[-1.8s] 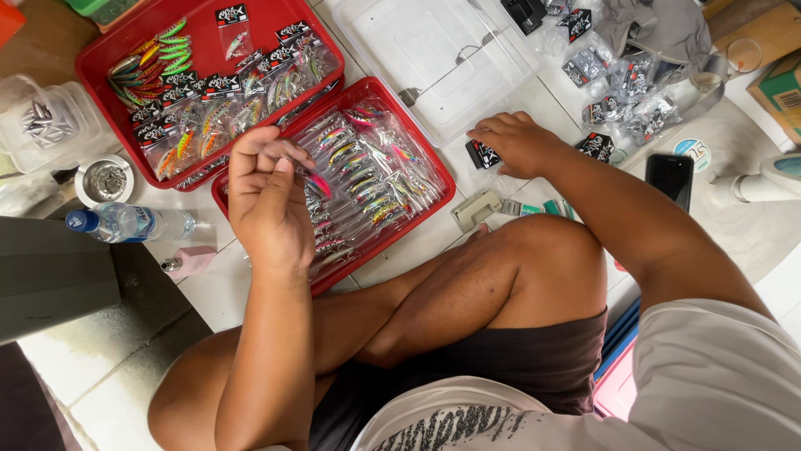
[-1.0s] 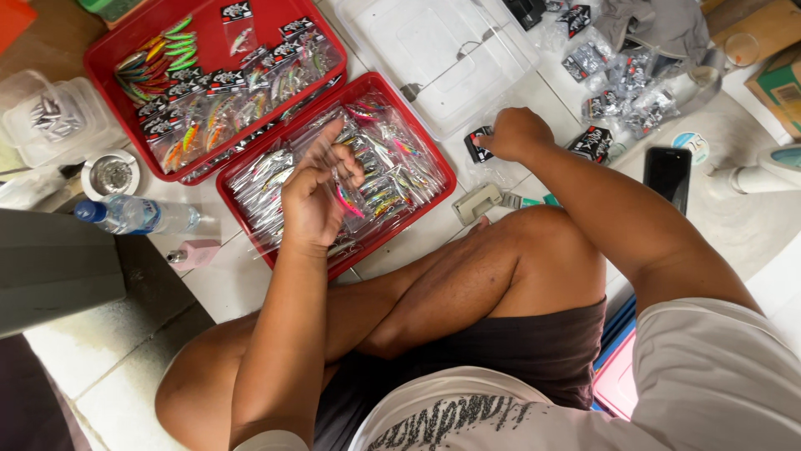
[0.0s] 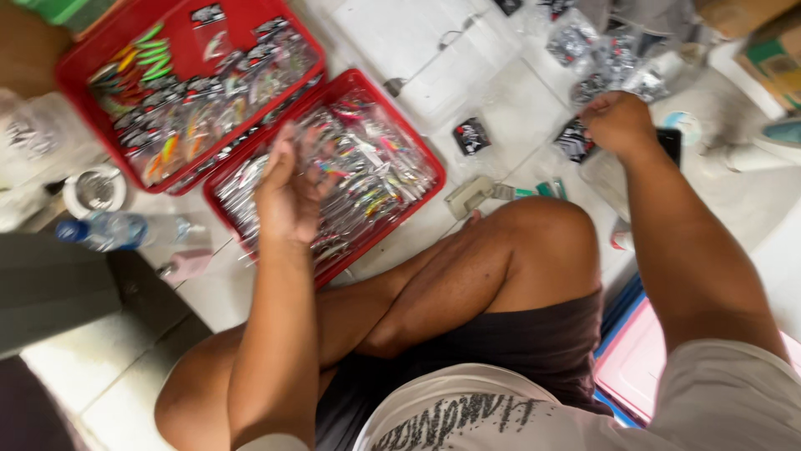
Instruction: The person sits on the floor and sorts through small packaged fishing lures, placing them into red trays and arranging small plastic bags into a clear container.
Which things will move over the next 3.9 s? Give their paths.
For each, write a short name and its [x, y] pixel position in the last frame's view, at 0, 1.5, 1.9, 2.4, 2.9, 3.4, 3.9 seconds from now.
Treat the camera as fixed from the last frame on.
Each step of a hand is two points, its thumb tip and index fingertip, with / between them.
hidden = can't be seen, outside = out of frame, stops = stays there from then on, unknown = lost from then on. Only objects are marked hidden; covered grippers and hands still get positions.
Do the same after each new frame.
pink fishing lure in a clear sleeve: [319, 169] [317, 144] [318, 147] [323, 150] stops
clear plastic bag of header cards: [622, 56] [622, 56] [622, 56] [622, 56] [622, 56] [646, 21] [622, 25]
left hand: [289, 143]/[296, 124] [316, 150]/[308, 149] [318, 150]/[313, 153] [323, 158]/[319, 161] [323, 161]/[316, 160] [326, 163]/[318, 162] [330, 164]/[324, 164]
right hand: [587, 113]/[582, 114] [488, 300]/[480, 300] [475, 367]/[444, 356] [508, 107]/[500, 106] [644, 53]/[630, 55] [666, 13]/[662, 16] [633, 14]/[634, 22]

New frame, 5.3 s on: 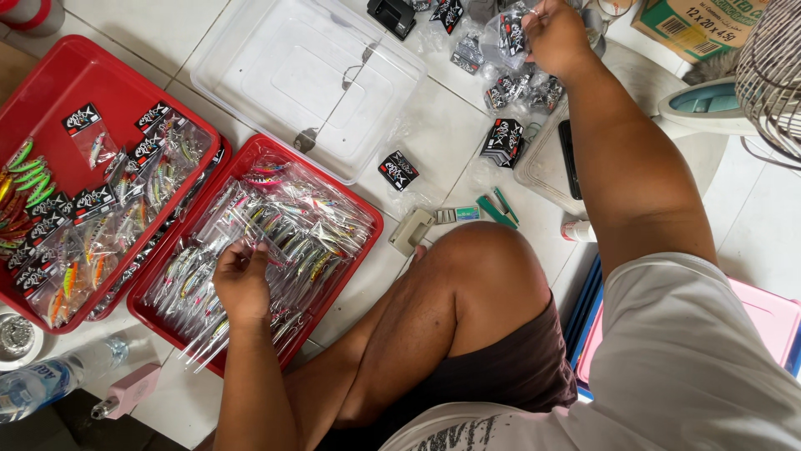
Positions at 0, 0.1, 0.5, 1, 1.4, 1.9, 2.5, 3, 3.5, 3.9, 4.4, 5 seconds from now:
clear plastic bag of header cards: [507, 38] [505, 41] [466, 78] [439, 120] [422, 149] [396, 157] [391, 192] [402, 186] [399, 170] [396, 165] [366, 172] [404, 183]
left hand: [262, 247]/[251, 245] [263, 247]/[256, 248] [261, 258]/[227, 244] [377, 206]/[358, 184] [374, 154]/[374, 139] [377, 154]/[375, 142] [367, 164]/[361, 153] [397, 191]/[385, 169] [371, 165]/[375, 157] [410, 182]/[391, 160] [383, 174]/[366, 164] [409, 191]/[414, 205]
right hand: [528, 15]/[527, 22] [525, 21]/[525, 29] [490, 60]/[485, 64] [448, 116]/[435, 93] [431, 126]/[425, 125] [422, 129]/[416, 99] [414, 159]/[415, 164] [453, 100]/[448, 104] [400, 198]/[391, 169] [419, 157]/[427, 169] [402, 182]/[387, 167] [404, 160]/[397, 142]

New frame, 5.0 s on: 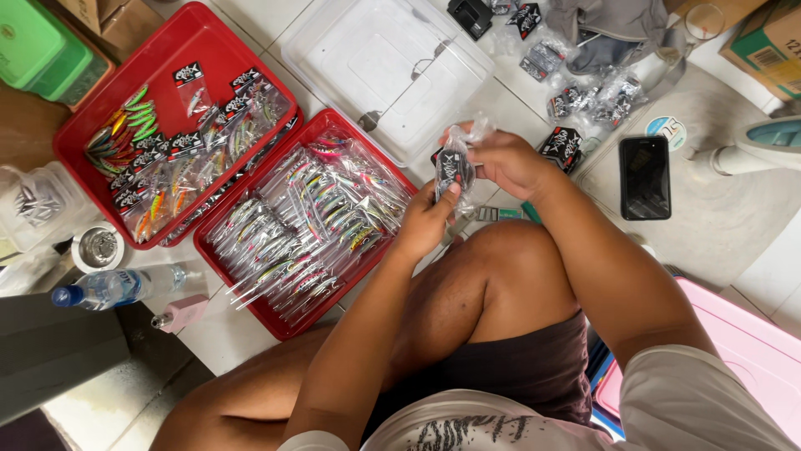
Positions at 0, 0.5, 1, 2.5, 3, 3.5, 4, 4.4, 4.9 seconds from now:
clear plastic bag of header cards: [454, 165] [451, 172] [447, 152] [461, 105] [473, 98] [429, 74] [413, 66] [417, 83] [360, 74]
small stack of black header cards: hidden hidden hidden [477, 148] [490, 147] [488, 142] [477, 144] [482, 136] [489, 121]
left hand: [456, 181]/[458, 195] [471, 195]/[445, 185] [427, 155]/[420, 143] [461, 87]/[475, 68] [479, 72]/[482, 57] [434, 54]/[418, 27] [417, 43]/[405, 18] [423, 63]/[411, 44] [352, 58]/[336, 41]
right hand: [457, 150]/[453, 133] [489, 112]/[474, 134] [486, 126]/[508, 105] [499, 102]/[451, 117] [513, 105]/[449, 131] [525, 121]/[465, 128] [515, 131]/[458, 137] [491, 141]/[467, 123] [489, 128]/[484, 120]

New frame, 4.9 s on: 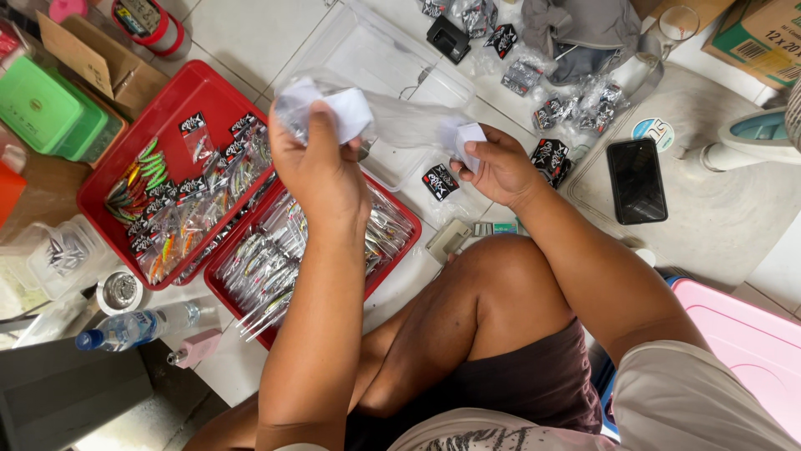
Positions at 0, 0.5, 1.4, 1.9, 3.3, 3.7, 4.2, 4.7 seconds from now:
clear plastic bag of header cards: [335, 113] [405, 152] [520, 78] [496, 95] stops
small stack of black header cards: [467, 142] [471, 171] [505, 96] [470, 145] [475, 155] stops
single black header card: hidden hidden hidden hidden hidden hidden [474, 113] [346, 190]
left hand: [319, 103]/[303, 90] [399, 146]/[395, 132] [276, 345]/[266, 325] [291, 356]/[295, 331] [286, 352]/[292, 326] [288, 347]/[290, 323] [279, 349]/[279, 326] [278, 255]/[269, 246]
right hand: [467, 148]/[462, 140] [466, 180]/[446, 162] [510, 113]/[518, 85] [492, 164]/[467, 133] [488, 173]/[465, 136] [466, 152]/[490, 145] [471, 119]/[482, 118] [346, 188]/[352, 180]

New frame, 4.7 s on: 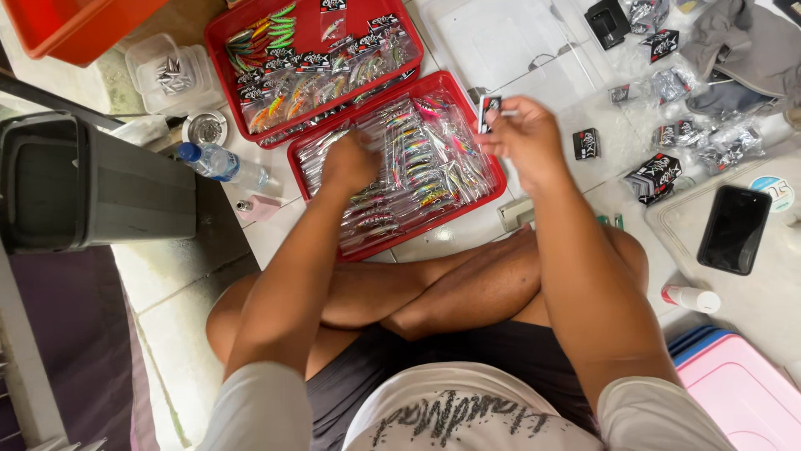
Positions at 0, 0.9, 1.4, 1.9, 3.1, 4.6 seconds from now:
pink fishing lure in a clear sleeve: [396, 169] [394, 191] [397, 112] [401, 151] [429, 208] [421, 207]
single black header card: [489, 114] [437, 149] [467, 137] [464, 139] [425, 177] [407, 168]
left hand: [379, 156]/[371, 146] [383, 174]/[384, 170] [385, 88]/[379, 82] [393, 142]/[391, 131] [424, 187]/[416, 174] [400, 170]/[400, 168]
right hand: [493, 111]/[498, 107] [435, 153]/[437, 141] [468, 144]/[471, 133] [468, 145]/[465, 136] [427, 181]/[426, 168] [414, 188]/[420, 182]

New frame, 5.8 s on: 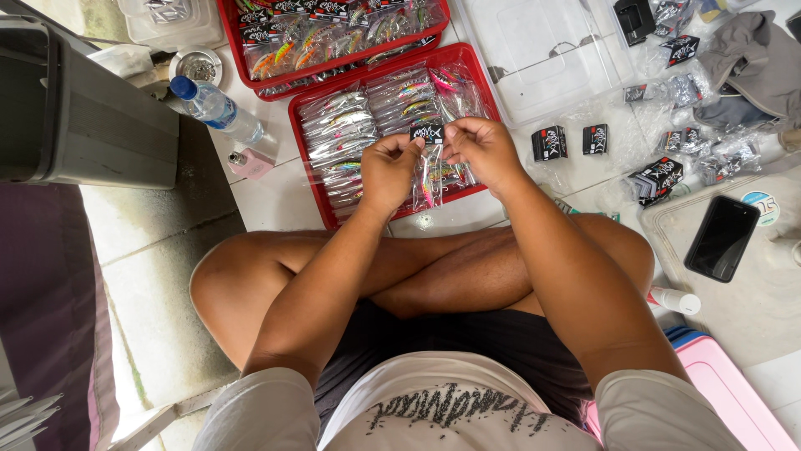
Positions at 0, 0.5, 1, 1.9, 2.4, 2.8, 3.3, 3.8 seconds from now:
pink fishing lure in a clear sleeve: [427, 177] [415, 163] [406, 152] [350, 119] [381, 128] [376, 138] [394, 166] [404, 169]
single black header card: [427, 133] [413, 120] [398, 108] [317, 64] [348, 77] [351, 94] [391, 116] [406, 125]
green stapler: [566, 207] [566, 207] [566, 207] [566, 207] [566, 207] [604, 218] [650, 134] [450, 116]
left hand: [418, 140]/[422, 143] [405, 126]/[407, 133] [392, 114]/[393, 122] [310, 78]/[311, 98] [342, 91]/[341, 113] [345, 107]/[346, 120] [389, 124]/[388, 128] [399, 131]/[399, 135]
right hand: [449, 128]/[443, 133] [494, 119]/[487, 127] [541, 155]/[531, 156] [500, 168]/[488, 170] [732, 207]/[732, 189] [595, 224]/[606, 220] [619, 133]/[628, 116] [415, 130]/[429, 125]

